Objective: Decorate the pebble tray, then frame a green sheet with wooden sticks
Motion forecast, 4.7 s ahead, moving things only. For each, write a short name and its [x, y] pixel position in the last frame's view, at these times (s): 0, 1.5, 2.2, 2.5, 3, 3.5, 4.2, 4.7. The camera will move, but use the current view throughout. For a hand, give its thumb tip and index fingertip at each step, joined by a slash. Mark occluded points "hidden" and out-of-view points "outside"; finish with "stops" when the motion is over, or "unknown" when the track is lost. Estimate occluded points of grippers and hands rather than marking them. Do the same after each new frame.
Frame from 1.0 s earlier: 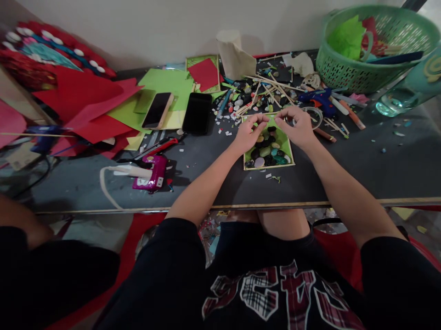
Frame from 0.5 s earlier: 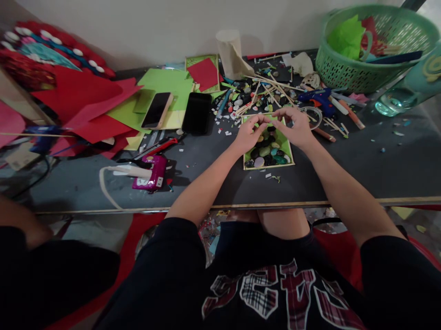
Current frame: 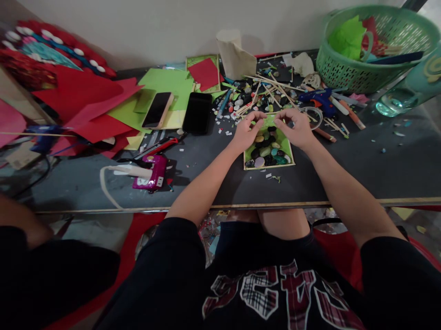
left hand: [264, 120]/[266, 119] [233, 104]/[238, 103] [263, 120]/[266, 110] [268, 120]/[264, 105] [261, 115]/[251, 103] [261, 116]/[252, 104] [243, 111]/[243, 105] [261, 125]/[269, 119]
right hand: [272, 120]/[274, 122] [281, 118]/[287, 117] [277, 113]/[267, 114] [271, 118]/[265, 118] [272, 116]/[265, 117] [276, 114]/[269, 114] [273, 115]/[270, 120] [273, 115]/[269, 120]

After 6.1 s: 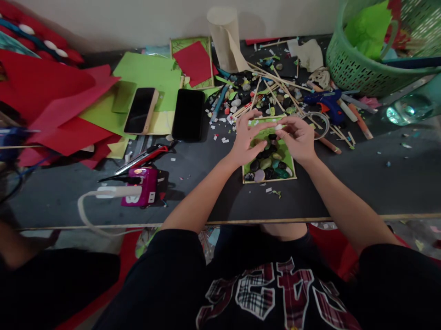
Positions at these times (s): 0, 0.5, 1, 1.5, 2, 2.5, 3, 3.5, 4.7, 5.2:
small white pebble: [279, 127] [279, 128] [270, 133] [266, 131] [268, 132] [270, 125] [265, 133] hidden hidden hidden
thin roll of white tape: [316, 125] [316, 125] [316, 125] [316, 125] [316, 125] [316, 125] [316, 125] [316, 125] [295, 126] [284, 137]
left hand: [269, 139]/[273, 125] [265, 136]/[266, 120] [269, 137]/[267, 131] [266, 132]/[263, 131] [263, 128]/[265, 135] [255, 123]/[259, 127] [254, 122]/[258, 127] [258, 129]/[265, 131] [261, 129]/[267, 119] [269, 136]/[272, 127]
right hand: [275, 131]/[276, 126] [274, 134]/[277, 129] [270, 139]/[267, 132] [273, 132]/[268, 119] [269, 132]/[263, 130] [267, 126]/[265, 125] [264, 133]/[262, 131] [279, 127]/[270, 121] [290, 129]/[287, 121] [271, 132]/[270, 141]

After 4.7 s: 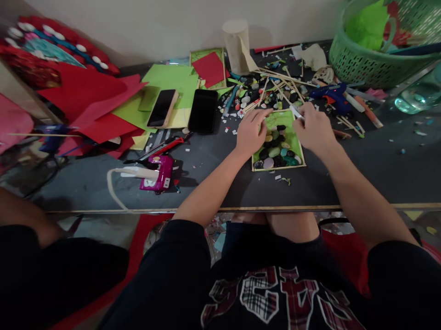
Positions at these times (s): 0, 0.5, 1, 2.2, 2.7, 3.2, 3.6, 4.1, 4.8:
thin roll of white tape: [302, 116] [291, 122] [289, 119] [286, 116] [288, 121] [291, 126] [303, 107] [339, 103] [339, 103]
left hand: [269, 119]/[275, 111] [277, 123]/[279, 117] [279, 124]/[278, 119] [278, 125]/[276, 123] [279, 124]/[278, 124] [281, 131]/[280, 130] [280, 132]/[280, 129] [270, 122]/[274, 123] [245, 103]/[243, 96]
right hand: [297, 120]/[294, 113] [279, 119]/[278, 130] [281, 121]/[280, 131] [281, 122]/[277, 129] [281, 126]/[284, 136] [282, 131]/[294, 137] [299, 107]/[296, 119] [291, 112]/[289, 110] [288, 113]/[288, 114]

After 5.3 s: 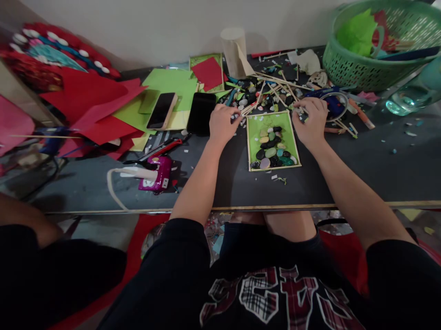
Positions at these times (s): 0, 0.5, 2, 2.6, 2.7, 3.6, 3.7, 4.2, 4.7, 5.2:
small white pebble: hidden hidden hidden hidden hidden [261, 114] [264, 120] [269, 124] stops
left hand: [243, 113]/[239, 115] [233, 108]/[233, 110] [245, 109]/[245, 112] [260, 119]/[262, 118] [262, 121]/[261, 118] [263, 117]/[264, 114] [266, 121]/[267, 118] [272, 128]/[269, 127] stops
right hand: [293, 113]/[292, 108] [292, 115]/[290, 111] [288, 116]/[284, 110] [283, 118]/[280, 114] [281, 118]/[278, 115] [271, 120]/[272, 108] [270, 122]/[271, 106] [268, 129]/[268, 112] [266, 125]/[267, 108] [266, 127]/[264, 111]

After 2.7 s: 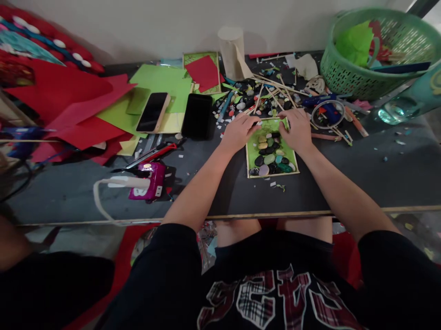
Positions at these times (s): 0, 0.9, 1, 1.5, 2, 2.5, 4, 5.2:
small white pebble: hidden [260, 119] [263, 125] [268, 130] [266, 128] [267, 129] [266, 129] [263, 131]
left hand: [261, 126]/[260, 122] [263, 123]/[263, 118] [266, 126]/[266, 123] [271, 134]/[268, 132] [273, 130]/[268, 130] [272, 132]/[266, 129] [269, 134]/[268, 125] [265, 132]/[266, 128]
right hand: [280, 123]/[277, 119] [270, 125]/[271, 113] [269, 127]/[270, 111] [267, 134]/[268, 117] [265, 130]/[267, 112] [265, 132]/[263, 116] [264, 132]/[264, 115] unknown

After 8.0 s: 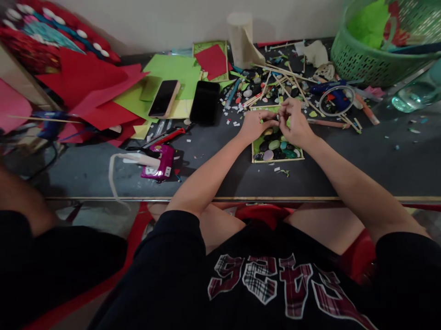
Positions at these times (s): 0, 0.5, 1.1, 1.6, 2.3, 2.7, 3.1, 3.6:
small white pebble: [278, 117] [277, 114] [276, 112] [276, 115] [270, 111] [273, 118] [272, 122] [273, 116]
left hand: [280, 120]/[277, 120] [280, 119]/[278, 114] [279, 117]/[278, 110] [279, 121]/[276, 117] [277, 118]/[272, 114] [276, 122]/[272, 119] [276, 126]/[270, 122] [276, 121]/[273, 117]
right hand: [275, 120]/[277, 105] [278, 117]/[274, 108] [277, 117]/[285, 97] [276, 120]/[276, 108] [270, 119]/[277, 101] [273, 122]/[278, 106] [272, 125]/[275, 111] [275, 119]/[275, 107]

